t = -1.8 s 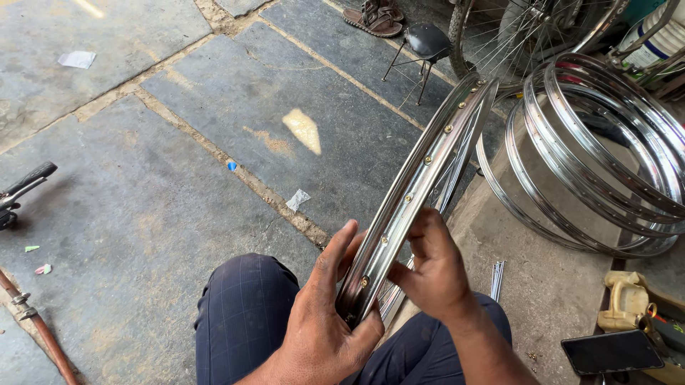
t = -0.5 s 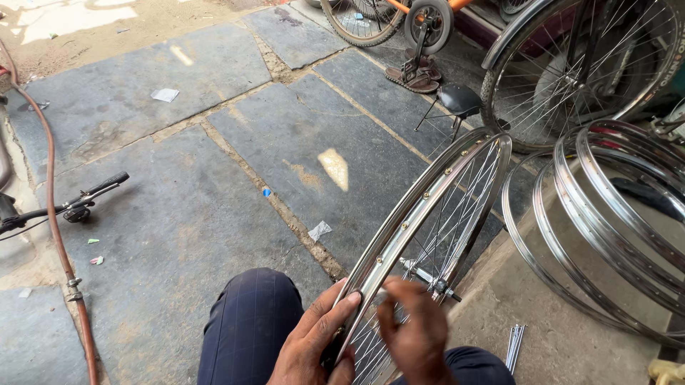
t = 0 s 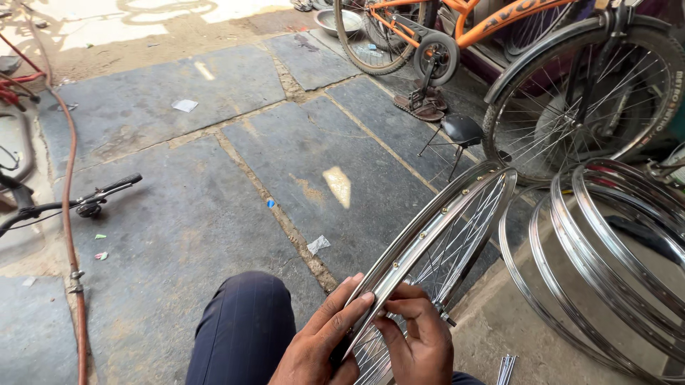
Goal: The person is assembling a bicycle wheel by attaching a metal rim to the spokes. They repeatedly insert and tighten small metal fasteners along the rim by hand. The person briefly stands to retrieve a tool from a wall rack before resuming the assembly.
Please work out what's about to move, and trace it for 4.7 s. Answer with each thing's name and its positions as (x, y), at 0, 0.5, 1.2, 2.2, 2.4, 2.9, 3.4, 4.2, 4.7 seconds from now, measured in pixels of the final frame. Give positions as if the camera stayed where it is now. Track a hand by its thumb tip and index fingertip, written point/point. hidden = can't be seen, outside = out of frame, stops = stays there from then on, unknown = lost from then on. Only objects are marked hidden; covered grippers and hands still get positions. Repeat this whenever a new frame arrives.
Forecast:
chrome spoked bicycle wheel: (428, 273) (422, 259) (407, 261) (417, 252) (412, 255) (419, 250) (419, 256) (422, 255) (418, 252)
small metal spoke key: hidden hidden (389, 308) (408, 278) (413, 272) hidden hidden hidden hidden
left hand: (339, 357)/(372, 299) (353, 328)/(368, 292) (344, 352)/(361, 298) (346, 360)/(360, 294) (342, 346)/(366, 272) (347, 344)/(370, 271) (343, 343)/(375, 276) (333, 340)/(371, 277) (333, 339)/(364, 275)
right hand: (379, 319)/(387, 308) (364, 313)/(371, 295) (374, 293)/(393, 276) (400, 269)/(408, 266) (416, 274)/(424, 267) (391, 289)/(388, 273) (379, 296)/(389, 271) (366, 288)/(367, 273) (369, 286)/(367, 267)

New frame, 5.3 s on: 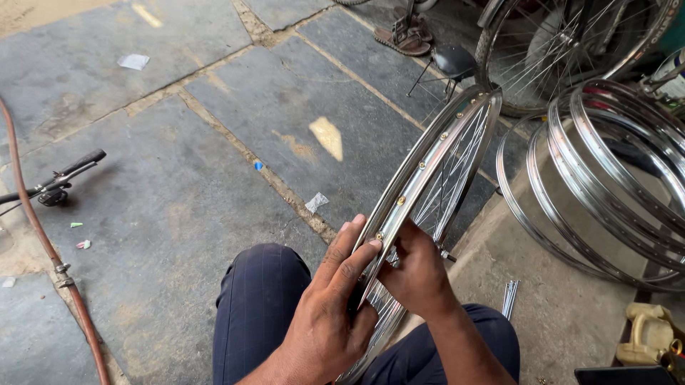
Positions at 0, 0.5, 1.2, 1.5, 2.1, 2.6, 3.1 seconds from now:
chrome spoked bicycle wheel: (425, 214) (428, 199) (428, 200) (428, 202) (430, 204) (431, 207) (431, 212)
left hand: (358, 307)/(373, 244) (367, 307)/(380, 246) (365, 315)/(378, 252) (363, 314)/(377, 252) (367, 315)/(381, 256) (363, 316)/(380, 258) (366, 328)/(365, 276)
right hand: (372, 256)/(372, 225) (389, 263)/(396, 243) (385, 255)/(407, 236) (380, 272)/(386, 237) (379, 271)/(376, 235) (395, 271)/(399, 250) (399, 260)/(403, 239)

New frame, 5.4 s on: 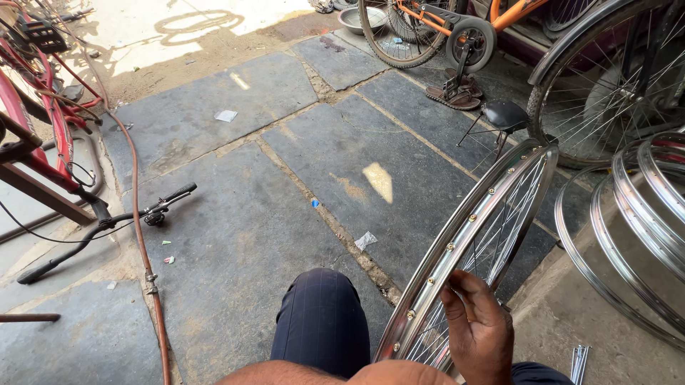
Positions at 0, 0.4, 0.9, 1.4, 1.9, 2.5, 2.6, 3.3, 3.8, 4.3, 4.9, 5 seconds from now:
chrome spoked bicycle wheel: (471, 257) (466, 257) (464, 270) (475, 251) (479, 251) (480, 257) (481, 255) (483, 257) (489, 273) (492, 262) stops
small metal spoke key: hidden hidden hidden (453, 306) (459, 306) (466, 303) (467, 302) (471, 305) (474, 318) (472, 314) (482, 310) (483, 310)
right hand: (447, 294)/(447, 278) (441, 296)/(444, 278) (436, 300)/(439, 279) (419, 288)/(436, 277) (429, 285)/(449, 275) (442, 290)/(446, 278) (454, 307)/(464, 278) (454, 309)/(467, 290) (452, 315)/(464, 299) (455, 316)/(466, 298) (456, 304)/(476, 291) (456, 295)/(491, 283)

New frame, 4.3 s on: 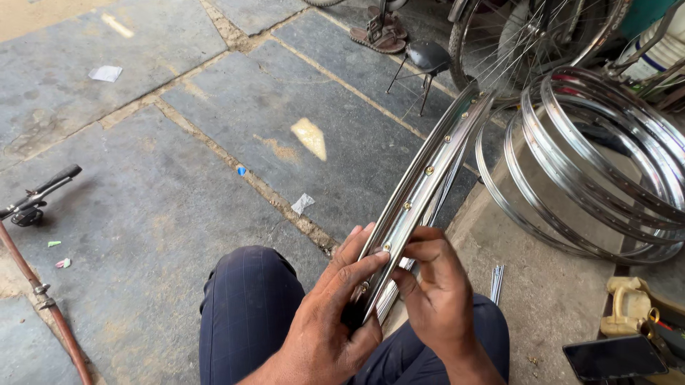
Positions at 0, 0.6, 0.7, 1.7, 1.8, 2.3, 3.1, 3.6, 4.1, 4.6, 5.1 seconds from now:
chrome spoked bicycle wheel: (422, 207) (421, 202) (423, 204) (428, 206) (428, 207) (418, 208) (424, 202) (416, 204) (409, 207) (417, 192) (421, 193)
left hand: (372, 314)/(382, 253) (372, 313)/(387, 254) (372, 314)/(389, 255) (375, 316)/(393, 261) (376, 317)/(391, 260) (350, 329)/(364, 274) (356, 297)/(377, 226) (363, 293)/(373, 228) (351, 293)/(365, 226) (346, 288)/(371, 227) (349, 296)/(374, 226)
right hand: (391, 267)/(400, 248) (391, 256)/(409, 239) (390, 247)/(423, 228) (397, 270)/(410, 257) (393, 266)/(409, 258) (380, 265)/(398, 261) (372, 232)/(374, 222) (373, 235)/(373, 224) (357, 233)/(359, 216) (367, 231)/(375, 209) (367, 228)/(377, 212)

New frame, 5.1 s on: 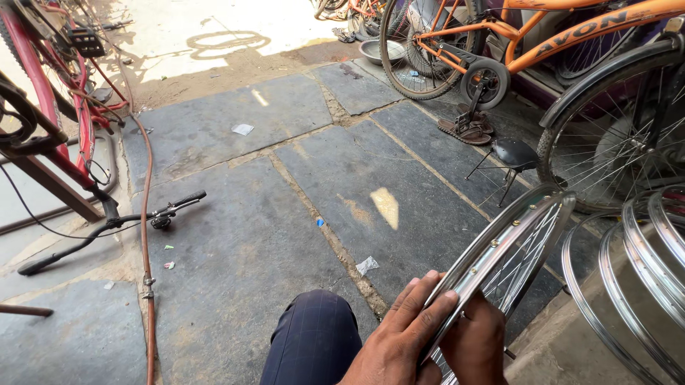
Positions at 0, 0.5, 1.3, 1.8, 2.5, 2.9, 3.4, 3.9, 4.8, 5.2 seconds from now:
chrome spoked bicycle wheel: (497, 278) (481, 294) (484, 289) (489, 284) (483, 281) (482, 285) (482, 299) (485, 290) (482, 280) (480, 284)
small metal spoke key: hidden (449, 312) hidden hidden hidden (472, 318) hidden hidden hidden hidden
left hand: (417, 357)/(451, 296) (415, 354)/(427, 283) (418, 357)/(436, 305) (419, 360)/(437, 310) (415, 361)/(435, 310) (418, 365)/(427, 310) (411, 377)/(434, 318) (419, 371)/(435, 318) (420, 371)/(436, 319) (419, 377)/(434, 321)
right hand: (436, 300)/(447, 288) (424, 302)/(432, 284) (437, 308)/(456, 292) (442, 323)/(461, 305) (447, 318)/(452, 299) (458, 308)/(471, 299) (450, 321)/(437, 307) (428, 309)/(434, 295) (460, 325)/(450, 309) (454, 329)/(447, 313)

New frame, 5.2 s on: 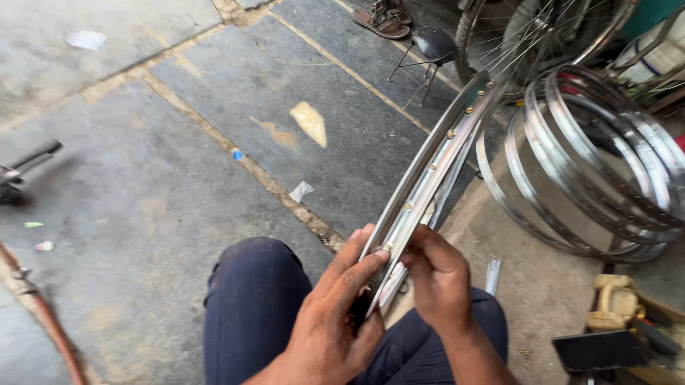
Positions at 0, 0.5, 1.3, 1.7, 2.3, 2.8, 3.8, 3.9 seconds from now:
chrome spoked bicycle wheel: (426, 201) (429, 197) (432, 202) (430, 208) (433, 207) (437, 192) (427, 199) (424, 200)
left hand: (373, 313)/(381, 255) (369, 309)/(380, 251) (369, 313)/(385, 247) (365, 316)/(374, 252) (365, 311)/(376, 248) (365, 296)/(385, 230) (365, 302)/(375, 241) (366, 302)/(375, 242)
right hand: (403, 253)/(394, 237) (388, 262)/(399, 243) (387, 258)/(404, 246) (397, 239)/(399, 225) (392, 247)/(393, 228) (396, 245)/(400, 227) (381, 256)/(395, 229) (380, 252)/(406, 223)

